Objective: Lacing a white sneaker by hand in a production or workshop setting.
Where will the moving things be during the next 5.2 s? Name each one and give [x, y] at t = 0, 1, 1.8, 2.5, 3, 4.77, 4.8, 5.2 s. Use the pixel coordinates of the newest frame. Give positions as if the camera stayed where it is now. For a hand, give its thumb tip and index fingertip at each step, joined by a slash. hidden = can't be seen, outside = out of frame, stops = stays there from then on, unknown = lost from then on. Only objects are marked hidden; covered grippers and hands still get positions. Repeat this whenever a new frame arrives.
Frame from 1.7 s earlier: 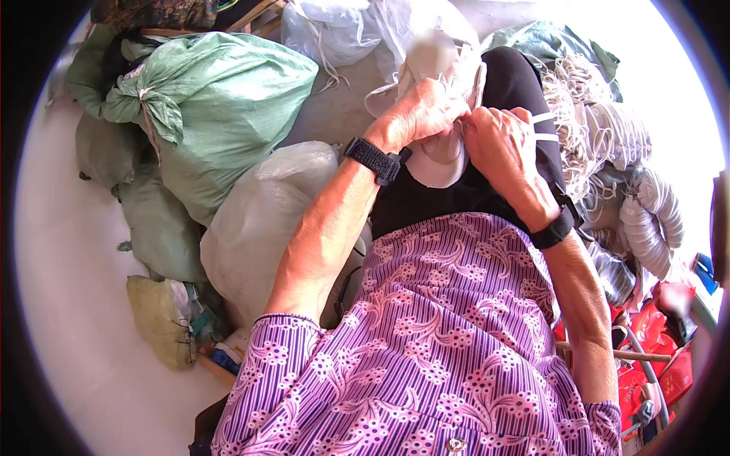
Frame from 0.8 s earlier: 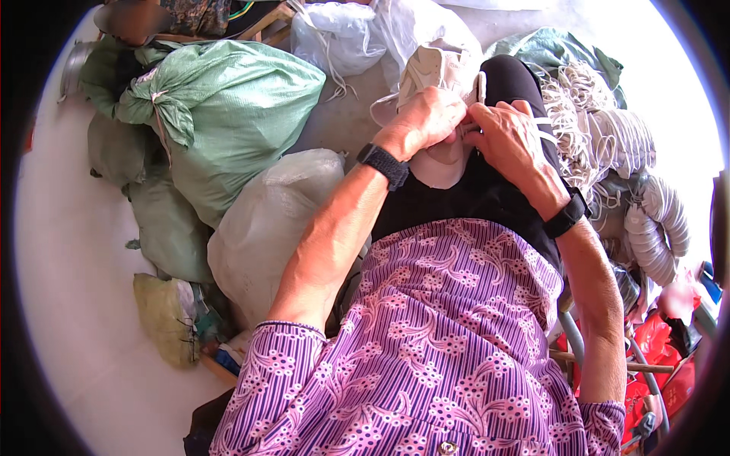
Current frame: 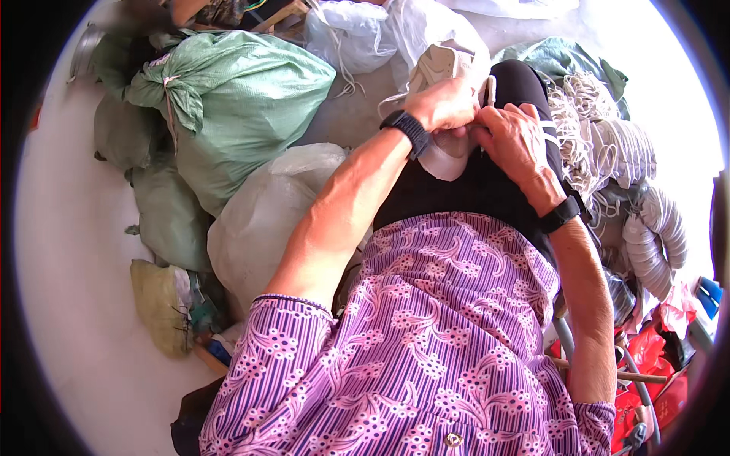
white shoelace: [477, 114] [495, 111] [546, 130] [410, 112] [384, 120] [456, 119] [456, 120] [464, 122]
left hand: [469, 112]/[466, 123] [484, 140]/[483, 138] [488, 143]/[482, 130] [400, 106]/[410, 145] [317, 125]/[327, 150] [446, 113]/[436, 111] [445, 113]/[436, 109] [455, 99]/[469, 83]
right hand: [478, 131]/[484, 126] [542, 41]/[528, 45] unknown

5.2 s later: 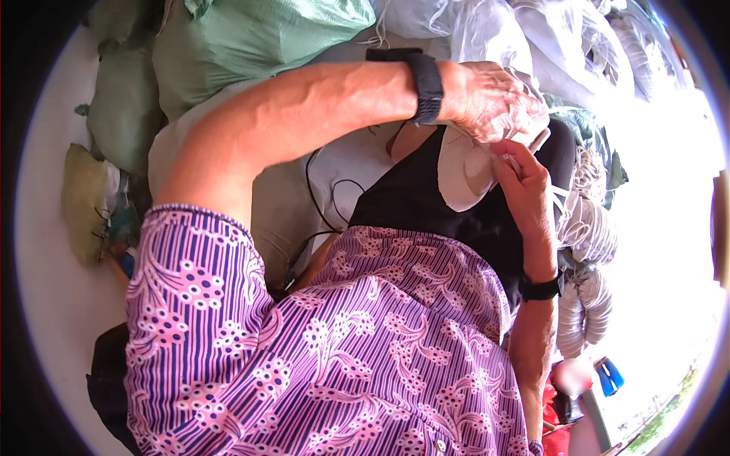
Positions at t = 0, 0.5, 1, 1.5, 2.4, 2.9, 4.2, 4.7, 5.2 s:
white shoelace: [500, 153] [478, 144] [494, 141] [501, 140] [515, 141] [489, 136] [506, 149] [493, 148] [557, 169]
left hand: [507, 131]/[526, 125] [478, 143]/[490, 124] [482, 141]/[490, 131] [483, 138]/[491, 131] [479, 128]/[486, 117] [461, 114]/[460, 114] [473, 103]/[481, 99] [446, 95]/[455, 95] [514, 138]/[514, 126]
right hand: [498, 162]/[495, 150] [501, 162]/[498, 152] [493, 133]/[494, 124] [498, 131]/[500, 130] [588, 158]/[587, 149] [525, 142]/[526, 143] [573, 191]/[577, 196] [600, 211]/[601, 212] [698, 277]/[697, 278]

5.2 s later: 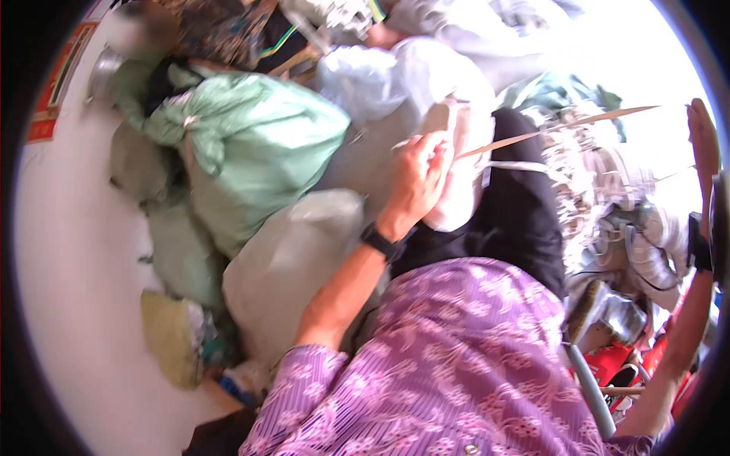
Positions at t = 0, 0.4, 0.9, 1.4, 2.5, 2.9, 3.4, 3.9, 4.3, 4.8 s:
white shoelace: [502, 144] [633, 75] hidden hidden hidden hidden [463, 124] [387, 115] [350, 135] [345, 152]

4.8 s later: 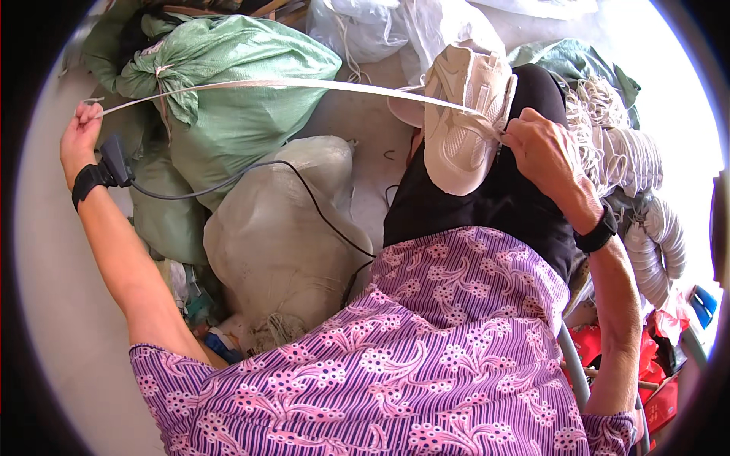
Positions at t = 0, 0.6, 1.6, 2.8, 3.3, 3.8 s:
white shoelace: [354, 88] [446, 109] [465, 109] [470, 116] [468, 121] [471, 110]
left hand: [78, 113]/[83, 101] [336, 51]/[351, 62] [460, 106]/[457, 116] [454, 99]/[448, 108] [447, 104]/[450, 118] [457, 102]/[455, 120]
right hand: [514, 133]/[520, 139] [502, 123]/[508, 130] [478, 102]/[468, 97] [482, 98]/[476, 93] [469, 101]/[461, 98] [494, 98]/[492, 92]

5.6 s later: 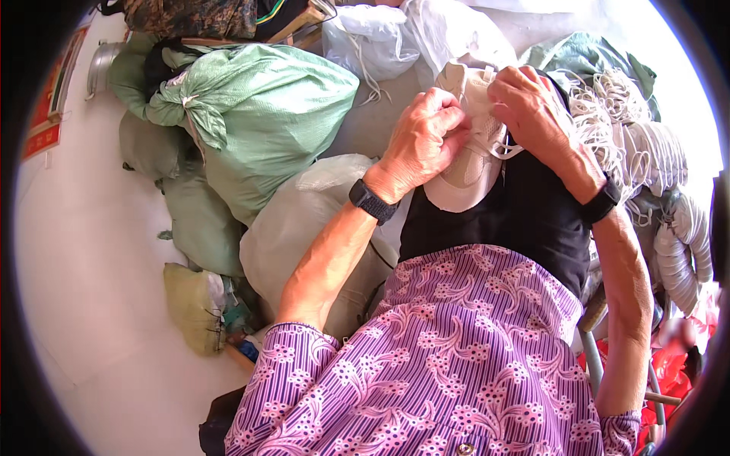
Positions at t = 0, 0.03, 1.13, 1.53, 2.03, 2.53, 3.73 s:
white shoelace: [488, 139] [488, 139] [482, 124] [483, 127] [498, 121] [481, 128] [504, 121]
left hand: [462, 137]/[465, 124] [463, 135]/[465, 123] [431, 95]/[430, 86] [450, 113]/[456, 121] [455, 112]/[453, 106] [463, 125]/[446, 106] [496, 128]/[501, 139]
right hand: [504, 109]/[499, 98] [503, 109]/[498, 99] [533, 113]/[531, 103] [527, 112]/[524, 109] [598, 103]/[599, 101] [491, 145]/[495, 142] [509, 153]/[507, 143]

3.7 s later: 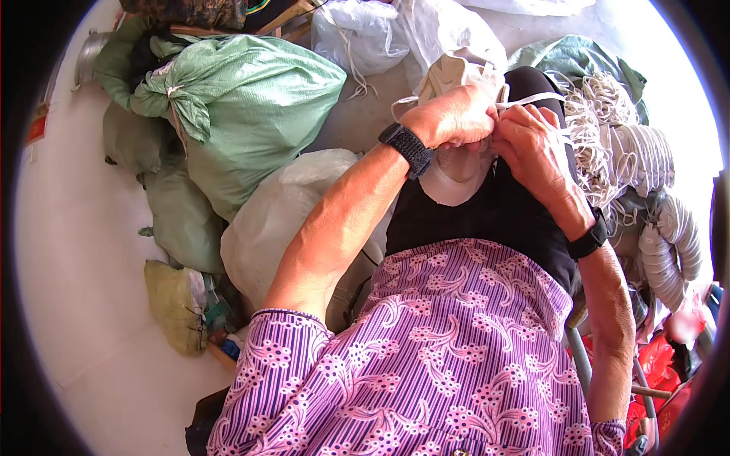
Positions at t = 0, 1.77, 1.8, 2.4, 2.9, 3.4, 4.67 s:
white shoelace: [497, 116] [505, 106] [505, 105] [497, 118] [490, 125] [510, 109] [512, 118]
left hand: [489, 124]/[493, 134] [496, 124]/[491, 121] [496, 124]/[491, 120] [486, 115]/[488, 110] [483, 108]/[481, 106] [488, 144]/[488, 139] [509, 154]/[502, 143]
right hand: [501, 148]/[500, 138] [507, 136]/[506, 130] [507, 135]/[506, 129] [502, 130]/[496, 103] [496, 133]/[501, 132] [553, 31]/[539, 31] [618, 88]/[616, 80]

